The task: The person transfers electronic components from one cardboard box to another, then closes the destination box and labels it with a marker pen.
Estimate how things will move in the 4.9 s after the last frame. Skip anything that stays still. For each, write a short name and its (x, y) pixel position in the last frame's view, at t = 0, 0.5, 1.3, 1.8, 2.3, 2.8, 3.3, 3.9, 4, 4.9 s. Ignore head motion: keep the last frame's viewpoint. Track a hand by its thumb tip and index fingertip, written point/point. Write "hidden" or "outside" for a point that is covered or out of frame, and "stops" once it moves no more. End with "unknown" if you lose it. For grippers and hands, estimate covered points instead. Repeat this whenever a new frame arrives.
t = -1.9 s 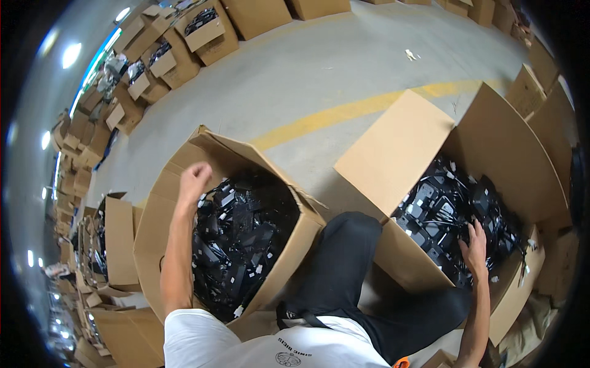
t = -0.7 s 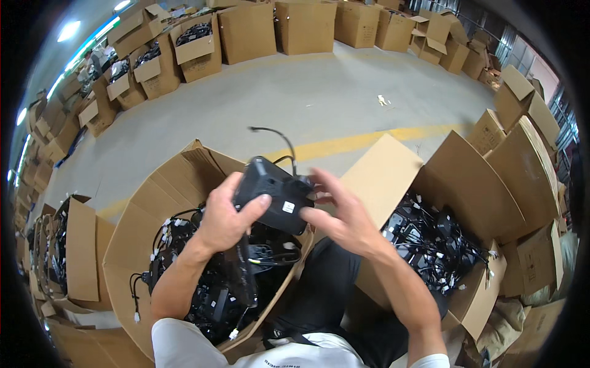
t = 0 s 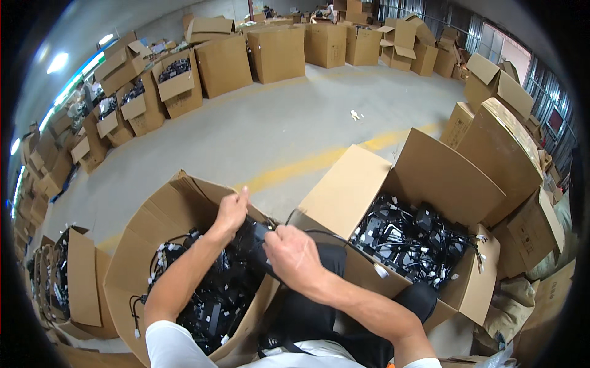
pair of black display units with cables: (255, 244) (258, 253) (445, 197) (435, 202) (438, 198) (410, 201) hidden hidden hidden hidden
pair of black display units with cables: hidden hidden hidden hidden hidden hidden hidden (211, 262) (218, 260) (189, 224)
left hand: (245, 187)/(250, 206) (244, 224)/(243, 224) (389, 222)/(381, 204) (393, 213)/(390, 210) (396, 202)/(392, 198) (394, 207)/(380, 200) (270, 209)/(275, 205) (221, 251)/(206, 237) (227, 254)/(216, 238) (182, 236)/(171, 219)
right hand: (269, 246)/(275, 245) (274, 247)/(290, 228) (391, 260)/(386, 256) (414, 254)/(394, 243) (428, 228)/(432, 220) (415, 228)/(417, 214) (418, 282)/(421, 267) (421, 275)/(423, 273) (427, 277)/(429, 275) (383, 249)/(382, 243)

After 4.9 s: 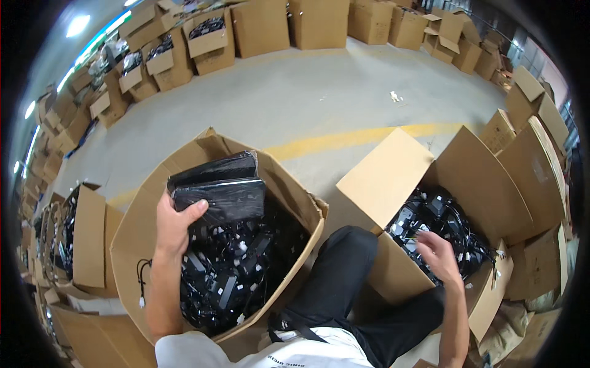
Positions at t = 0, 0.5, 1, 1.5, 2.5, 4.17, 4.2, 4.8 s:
pair of black display units with cables: (219, 190) (277, 222) (286, 190) (307, 228) (425, 177) hidden hidden hidden
left hand: (210, 204)/(197, 182) (231, 210)/(257, 208) (254, 237)/(258, 199) (276, 259)/(263, 207) (430, 186)/(423, 179) (211, 229)/(188, 222) (218, 233)/(191, 222) (192, 244)/(175, 237)
right hand: (420, 245)/(418, 238) (296, 247)/(301, 231) (268, 266)/(290, 228) (369, 233)/(359, 197) (430, 212)/(434, 203) (427, 265)/(426, 256) stops

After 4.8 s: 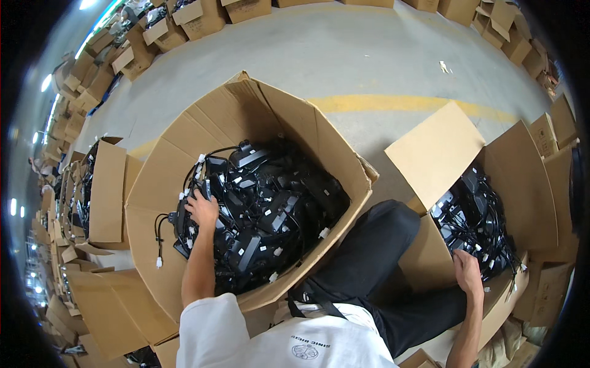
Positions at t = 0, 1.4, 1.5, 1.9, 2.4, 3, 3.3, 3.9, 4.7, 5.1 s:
black display unit with cables: (201, 198) (231, 171) (263, 198) (326, 219) (457, 223) (487, 195) (441, 202) (448, 204) stops
black display unit with cables: hidden (324, 183) (305, 189) (342, 207) (427, 201) hidden hidden hidden hidden hidden
black display unit with cables: hidden hidden hidden hidden hidden hidden hidden (280, 214) (451, 165) (473, 217)
black display unit with cables: hidden hidden hidden hidden hidden hidden hidden hidden (313, 183) (323, 192)
left hand: (213, 199)/(195, 191) (223, 175)/(205, 150) (270, 203)/(253, 174) (282, 176)/(271, 151) (345, 178)/(370, 161) (489, 154)/(482, 152) (326, 116)/(325, 108) (280, 223)/(270, 205) (318, 178)/(314, 177) (332, 196)/(330, 187)
right hand: (456, 258)/(455, 253) (350, 184)/(355, 169) (328, 188)/(330, 178) (368, 206)/(357, 191) (454, 227)/(464, 186) (477, 195)/(474, 188) (442, 193)/(436, 196) (458, 207)/(463, 209) (453, 168)/(444, 157) (479, 226)/(472, 216)

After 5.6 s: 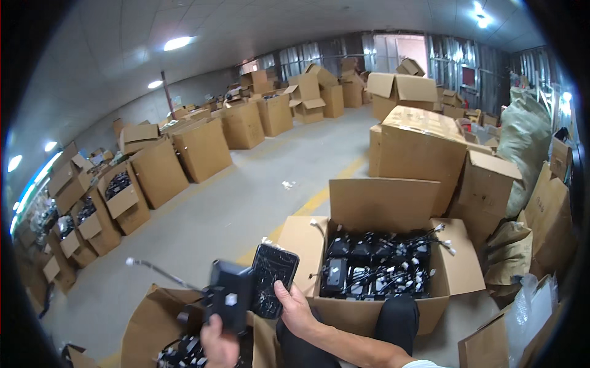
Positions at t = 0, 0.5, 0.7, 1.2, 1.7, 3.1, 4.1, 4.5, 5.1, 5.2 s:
black display unit with cables: (273, 281) (322, 274) hidden hidden hidden hidden hidden hidden hidden hidden
black display unit with cables: (230, 296) (313, 271) (319, 275) (367, 276) (375, 271) hidden (362, 273) stops
black display unit with cables: hidden hidden hidden hidden hidden (207, 330) (216, 324) (228, 296) (250, 293) (264, 289)
black display unit with cables: hidden hidden hidden hidden hidden hidden (182, 353) (185, 312) (248, 300) (265, 296)
left hand: (212, 315)/(218, 301) (303, 294)/(292, 279) (264, 274)/(289, 265) (293, 263)/(290, 259) (205, 344)/(205, 345) (196, 335)/(197, 330) (168, 353)/(171, 335) (165, 319)/(173, 307) (205, 297)/(211, 284) (219, 290)/(224, 275)
right hand: (279, 281)/(267, 280) (311, 284)/(318, 268) (323, 293)/(331, 266) (366, 273)/(368, 276) (375, 266)/(384, 264) (351, 284)/(349, 282) (218, 313)/(213, 302) (234, 297)/(234, 292) (264, 299)/(270, 279) (277, 303)/(281, 279)

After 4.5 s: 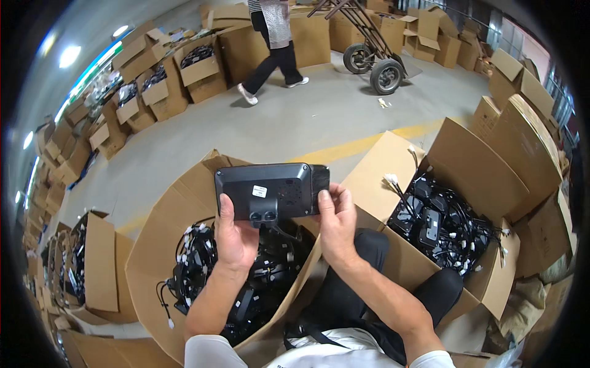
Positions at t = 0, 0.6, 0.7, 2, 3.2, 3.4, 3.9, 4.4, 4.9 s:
black display unit with cables: (313, 189) (346, 195) (363, 197) hidden hidden hidden hidden hidden hidden
black display unit with cables: (264, 191) (355, 203) (374, 206) (446, 240) stops
left hand: (226, 195)/(242, 182) (293, 180)/(302, 168) (317, 178)/(324, 162) (415, 247)/(431, 231) (307, 237)/(296, 241) (312, 248)/(299, 247) (279, 240)/(275, 240) (280, 243)/(275, 245) (214, 224)/(219, 217)
right hand: (322, 193)/(322, 187) (362, 208)/(371, 188) (374, 219)/(381, 193) (438, 248)/(432, 254) (455, 254)/(453, 264) (456, 256)/(455, 267) (452, 263)/(452, 266) (439, 254)/(441, 265) (419, 219)/(420, 217)

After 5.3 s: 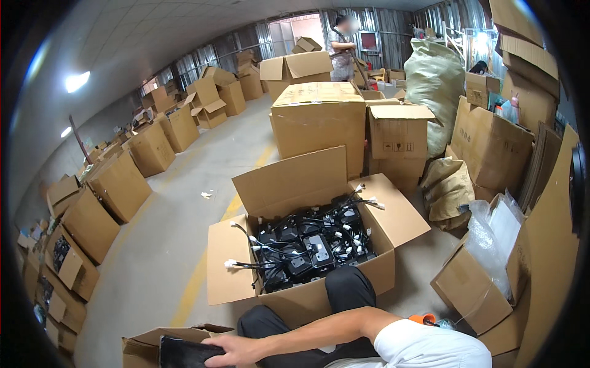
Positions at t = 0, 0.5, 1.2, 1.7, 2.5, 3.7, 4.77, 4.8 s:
black display unit with cables: (189, 354) (270, 310) (297, 317) (285, 315) (261, 319) (269, 285) hidden hidden
black display unit with cables: hidden hidden hidden hidden (247, 333) (265, 297) (334, 226) (336, 227)
left hand: outside/(180, 352) (230, 366)/(225, 365) (206, 363)/(201, 362) outside (241, 326)/(228, 304) (241, 278)/(232, 272) (260, 273)/(257, 256) (260, 268)/(256, 249)
right hand: (210, 365)/(199, 354) (281, 314)/(270, 309) (308, 324)/(299, 317) (303, 329)/(290, 309) (253, 304)/(247, 289) (283, 300)/(283, 289) (334, 234)/(333, 233) (337, 228)/(335, 231)

